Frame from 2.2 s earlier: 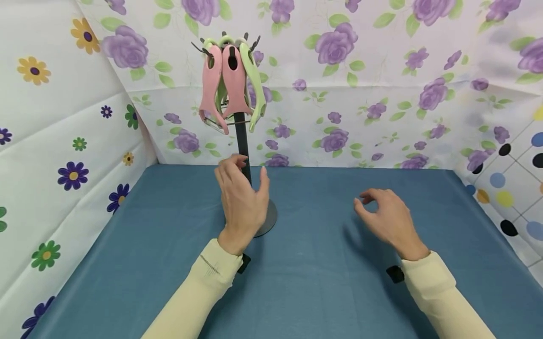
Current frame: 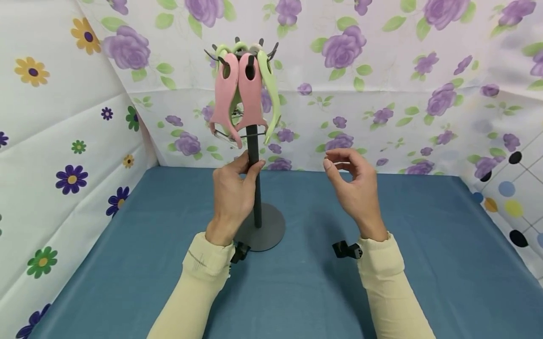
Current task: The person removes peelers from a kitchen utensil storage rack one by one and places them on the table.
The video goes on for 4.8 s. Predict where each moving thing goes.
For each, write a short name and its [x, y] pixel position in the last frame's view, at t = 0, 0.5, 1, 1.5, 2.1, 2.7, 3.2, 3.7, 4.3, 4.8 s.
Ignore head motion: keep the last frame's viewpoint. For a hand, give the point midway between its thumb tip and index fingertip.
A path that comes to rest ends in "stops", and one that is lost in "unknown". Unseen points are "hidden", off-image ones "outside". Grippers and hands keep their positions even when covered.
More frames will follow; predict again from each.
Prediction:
dark gray utensil rack with hanging peelers: [253, 151] [259, 153] [266, 157] [272, 160] [277, 162] [286, 168] stops
light green peeler: [272, 93] [280, 98] [291, 103] [300, 107] [310, 113] [331, 119] [333, 118] [336, 117] [345, 114] [346, 115]
left hand: [261, 158] [267, 163] [274, 167] [279, 171] [283, 175] [291, 176] [290, 178] stops
right hand: [322, 158] [316, 157] [311, 157] [310, 155] [308, 152] [313, 150] [315, 150] [318, 150] [322, 148] [324, 146]

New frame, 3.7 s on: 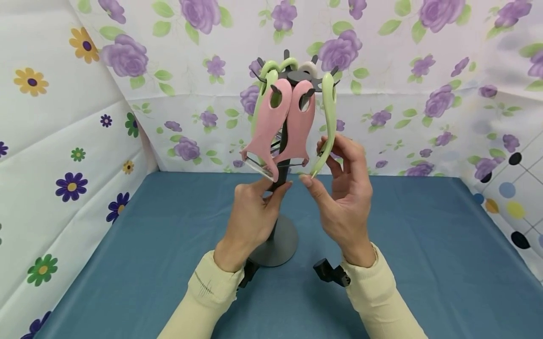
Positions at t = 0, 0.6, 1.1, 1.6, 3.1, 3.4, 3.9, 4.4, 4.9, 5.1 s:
dark gray utensil rack with hanging peelers: [282, 173] [284, 172] [280, 171] [276, 168] [269, 163] stops
light green peeler: [330, 121] [339, 119] [340, 120] [339, 121] [361, 119] [360, 122] [359, 125] [353, 134] [352, 139] [351, 141]
left hand: [288, 182] [288, 186] [285, 185] [282, 182] [276, 177] stops
right hand: [313, 155] [317, 153] [318, 151] [322, 149] [339, 148] [340, 150] [340, 154] [337, 158] stops

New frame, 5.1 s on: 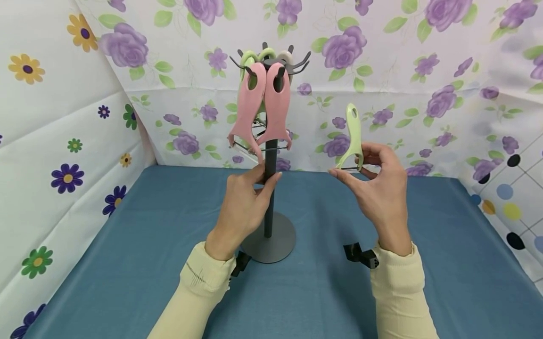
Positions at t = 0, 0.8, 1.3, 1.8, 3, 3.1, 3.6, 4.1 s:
light green peeler: [355, 138] [351, 145] [349, 148] [348, 151] [344, 157] [344, 158] [341, 162] [340, 166]
right hand: [340, 159] [338, 164] [337, 165] [336, 167] [335, 174] [335, 174] [332, 178] [331, 181]

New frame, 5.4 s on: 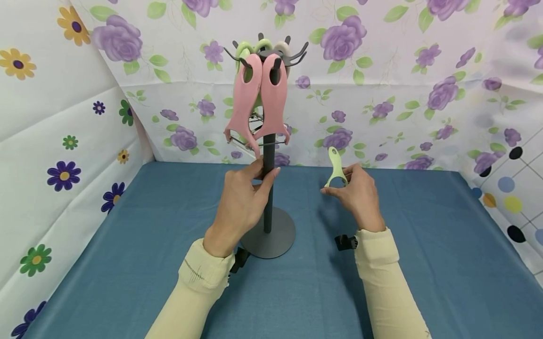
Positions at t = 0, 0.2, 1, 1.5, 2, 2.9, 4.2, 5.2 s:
light green peeler: [337, 168] [336, 168] [337, 174] [337, 177] [336, 179] [336, 184] [336, 189] [335, 190]
right hand: [328, 182] [328, 183] [329, 187] [328, 189] [327, 191] [329, 195] stops

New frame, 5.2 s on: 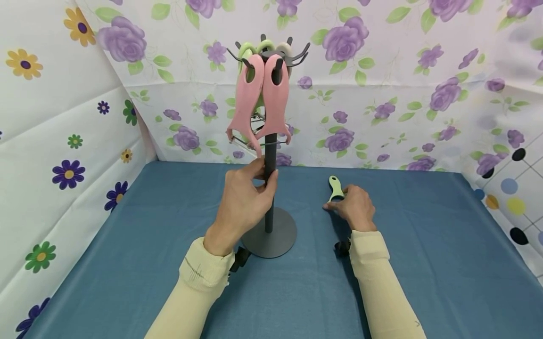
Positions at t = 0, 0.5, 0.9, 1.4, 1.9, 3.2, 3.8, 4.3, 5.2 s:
right hand: [330, 198] [330, 194] [332, 190] [332, 184] [332, 176] [325, 167] [325, 164] stops

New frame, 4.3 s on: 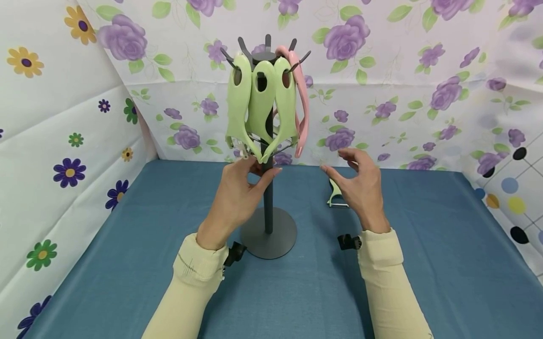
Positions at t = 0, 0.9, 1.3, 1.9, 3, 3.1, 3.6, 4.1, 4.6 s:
right hand: [325, 161] [324, 160] [324, 159] [319, 160] [309, 160] [307, 159] [305, 159] [307, 155] [311, 153]

